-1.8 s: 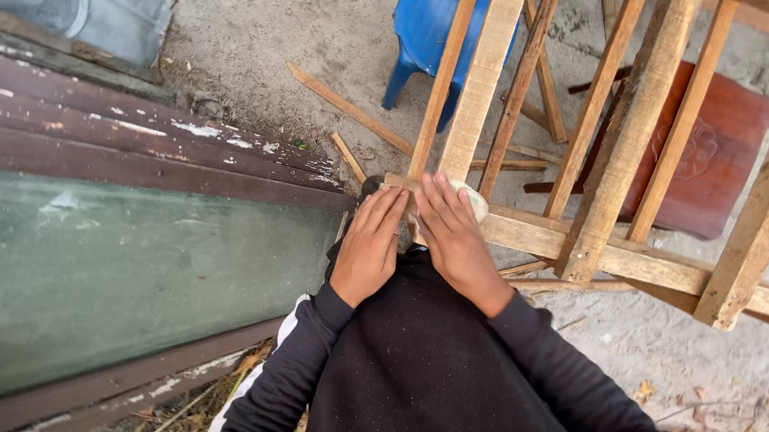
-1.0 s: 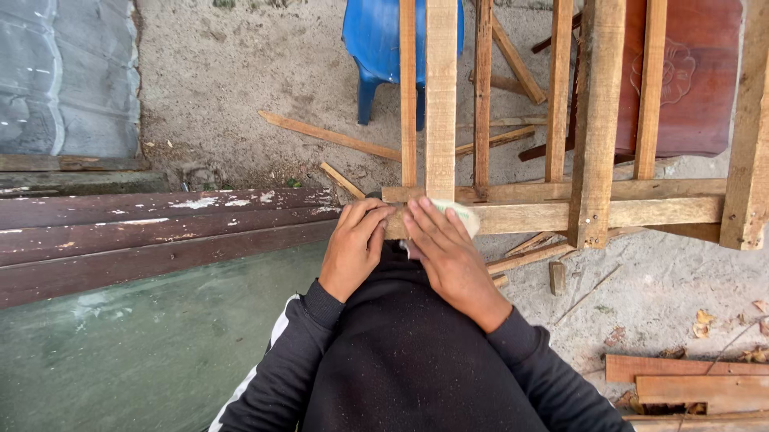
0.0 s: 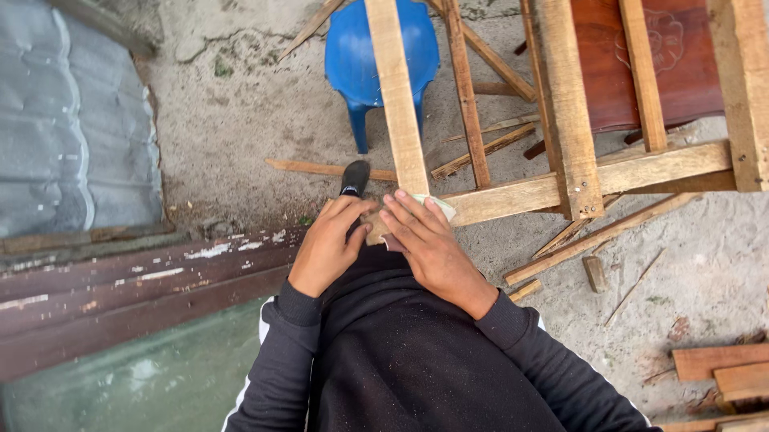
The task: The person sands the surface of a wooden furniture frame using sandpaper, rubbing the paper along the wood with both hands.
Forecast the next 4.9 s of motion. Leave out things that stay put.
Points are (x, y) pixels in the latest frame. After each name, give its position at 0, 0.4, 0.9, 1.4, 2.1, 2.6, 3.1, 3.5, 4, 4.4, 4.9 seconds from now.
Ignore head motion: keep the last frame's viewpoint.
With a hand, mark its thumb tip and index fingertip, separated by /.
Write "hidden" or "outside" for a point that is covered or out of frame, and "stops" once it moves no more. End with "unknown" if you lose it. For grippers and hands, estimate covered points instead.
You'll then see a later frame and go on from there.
folded piece of sandpaper: (435, 209) (417, 194) (413, 200) (408, 233) (404, 241) (400, 210) (428, 182) (438, 191) (412, 184) (415, 172) (408, 162)
left hand: (367, 229)/(373, 204) (404, 126)/(419, 106) (406, 169)/(443, 153) (392, 171)/(443, 171) (417, 176)/(455, 180) (403, 125)/(431, 129) (394, 129)/(425, 131) (397, 125)/(423, 132) (400, 124)/(426, 130) (399, 122)/(426, 129) (417, 106)/(431, 111)
right hand: (394, 244)/(380, 211) (399, 227)/(394, 183) (416, 214)/(430, 178) (383, 224)/(405, 208) (382, 245)/(402, 229) (408, 219)/(434, 202) (401, 165)/(458, 194) (434, 197)/(468, 203) (423, 174)/(438, 194) (414, 152)/(437, 179) (431, 148)/(444, 167)

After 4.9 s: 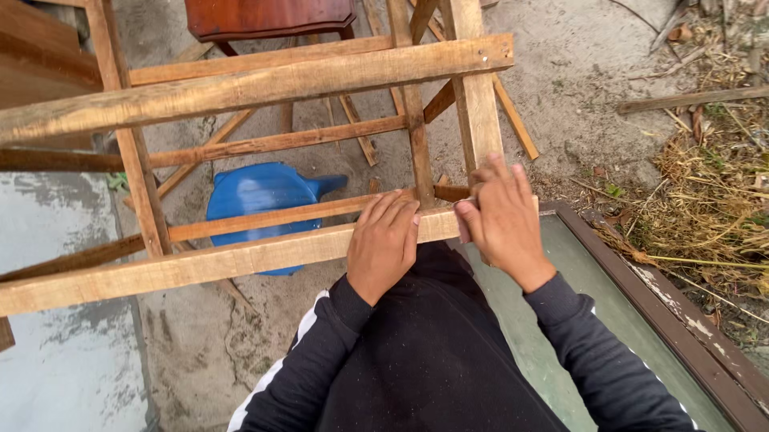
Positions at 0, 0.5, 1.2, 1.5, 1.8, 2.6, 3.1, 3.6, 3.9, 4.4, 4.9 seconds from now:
folded piece of sandpaper: (464, 224) (463, 216) (433, 226) (390, 227) (459, 221) (399, 232) (369, 241) (341, 241) (336, 242) (305, 247) (280, 252)
left hand: (413, 215)/(413, 200) (393, 211)/(391, 197) (367, 223)/(366, 211) (367, 221)/(365, 209) (369, 218)/(367, 207) (355, 219)/(354, 206) (338, 234)/(335, 213) (289, 244)/(289, 230) (268, 235)/(270, 225) (254, 244)/(259, 225) (245, 232)/(249, 221)
right hand: (453, 203)/(467, 189) (458, 196)/(462, 173) (422, 204)/(422, 189) (384, 211)/(384, 188) (451, 201)/(449, 176) (391, 210)/(396, 193) (366, 214)/(370, 195) (330, 216)/(341, 207) (327, 218)/(336, 204) (293, 222)/(304, 210) (271, 231)/(288, 220)

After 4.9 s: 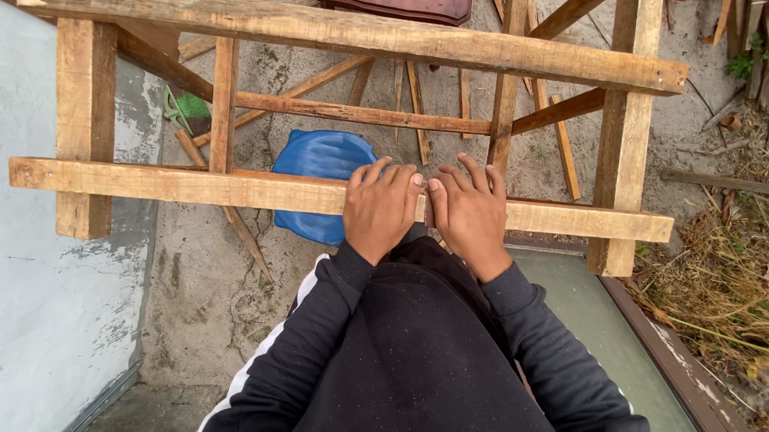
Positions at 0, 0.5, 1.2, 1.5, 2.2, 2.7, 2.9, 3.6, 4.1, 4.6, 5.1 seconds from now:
folded piece of sandpaper: (430, 209) (435, 210) (396, 205) (391, 202) (379, 207) (351, 201) (349, 201) (339, 200) (296, 192) (249, 190) (228, 190)
left hand: (419, 178)/(413, 171) (417, 185)/(410, 170) (375, 193)/(372, 166) (360, 188)/(362, 165) (348, 186)/(350, 169) (303, 173)/(306, 160) (304, 172)/(304, 161) (302, 169)/(301, 159) (270, 182)/(274, 159) (197, 178)/(203, 152) (163, 184)/(168, 157)
right hand: (437, 185)/(440, 181) (439, 184)/(441, 180) (406, 182)/(410, 177) (393, 176)/(399, 171) (375, 189)/(380, 162) (348, 178)/(359, 169) (338, 173)/(350, 170) (322, 192)/(338, 177) (308, 205)/(300, 166) (249, 207)/(250, 160) (225, 209)/(227, 157)

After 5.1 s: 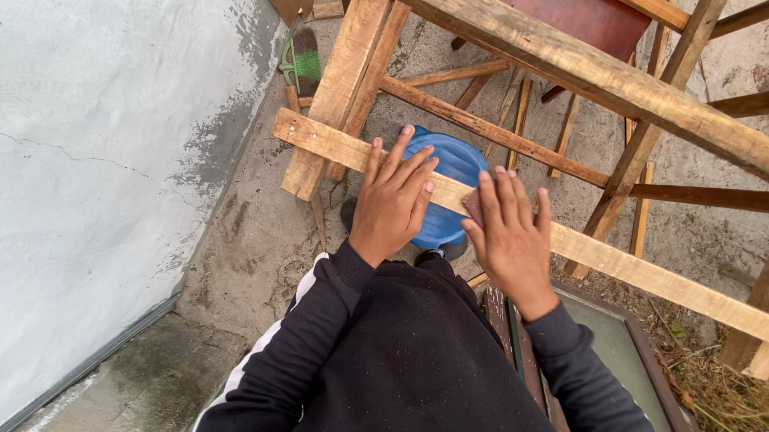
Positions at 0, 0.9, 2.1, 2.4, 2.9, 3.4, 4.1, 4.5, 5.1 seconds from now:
folded piece of sandpaper: (475, 205) (467, 205) (360, 132) (333, 113) hidden hidden (291, 102) (300, 100) (297, 94)
left hand: (432, 185)/(436, 158) (424, 180)/(435, 153) (256, 103)/(294, 75) (220, 90)/(288, 63) (213, 90)/(283, 56) (228, 89)/(295, 70) (213, 33)/(269, 68) (284, 81)/(314, 80) (308, 36)/(321, 52)
right hand: (463, 221)/(487, 175) (463, 212)/(479, 172) (306, 139)/(328, 101) (277, 134)/(300, 91) (284, 132)/(298, 87) (278, 125)/(297, 91) (303, 89)/(339, 79) (318, 92)/(349, 87) (321, 85)/(340, 92)

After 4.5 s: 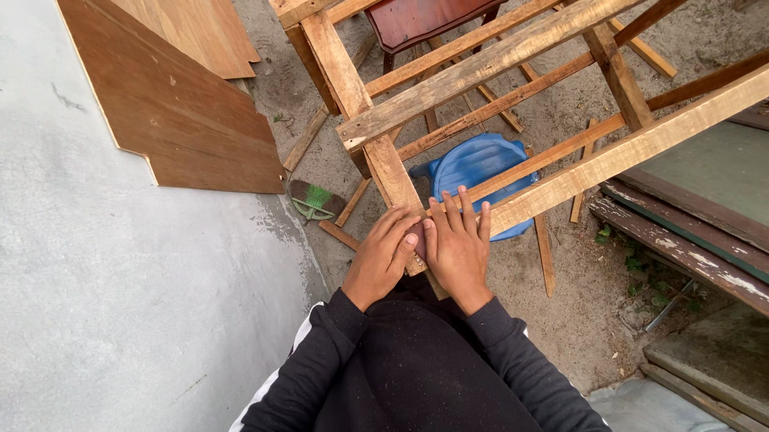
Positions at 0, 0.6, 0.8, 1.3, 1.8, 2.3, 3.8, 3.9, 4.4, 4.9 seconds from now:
folded piece of sandpaper: (419, 236) (418, 235) (413, 218) (385, 152) hidden hidden (387, 150) (396, 156) (389, 148) (387, 159)
left hand: (413, 237)/(417, 218) (402, 201)/(406, 200) (397, 148)/(403, 151) (387, 108)/(400, 85) (391, 119)/(405, 91) (383, 128)/(399, 101) (364, 72)/(371, 76) (364, 73)/(372, 77) (371, 71)/(371, 78) (374, 72)/(372, 78)
right hand: (427, 221)/(435, 199) (428, 216)/(435, 208) (423, 200)/(432, 206) (389, 149)/(412, 131) (391, 144)/(410, 131) (384, 159)/(400, 149) (402, 142)/(406, 156) (411, 147)/(411, 162) (407, 141)/(405, 157) (417, 148)/(410, 162)

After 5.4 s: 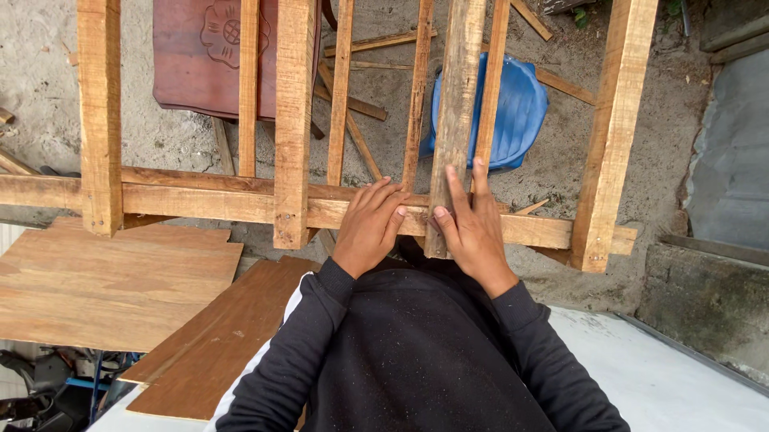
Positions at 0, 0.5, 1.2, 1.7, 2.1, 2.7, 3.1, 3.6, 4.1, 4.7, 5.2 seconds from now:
folded piece of sandpaper: (480, 231) (470, 227) (436, 214) (338, 221) (337, 220) (352, 221) (361, 222) (418, 213) (418, 196) (433, 192) (432, 199)
left hand: (403, 209)/(405, 195) (391, 223)/(398, 198) (374, 232)/(381, 206) (321, 218)/(329, 204) (319, 219)/(326, 206) (325, 218)/(330, 209) (341, 228)/(342, 210) (375, 248)/(375, 198) (398, 248)/(396, 200) (457, 241)/(423, 203) (461, 245)/(414, 203)
right hand: (440, 210)/(452, 169) (487, 207)/(491, 211) (431, 216)/(454, 182) (337, 227)/(346, 187) (338, 221)/(351, 183) (347, 224)/(351, 187) (368, 229)/(358, 198) (419, 236)/(412, 202) (426, 219)/(413, 188) (443, 218)/(422, 189) (444, 215)/(423, 190)

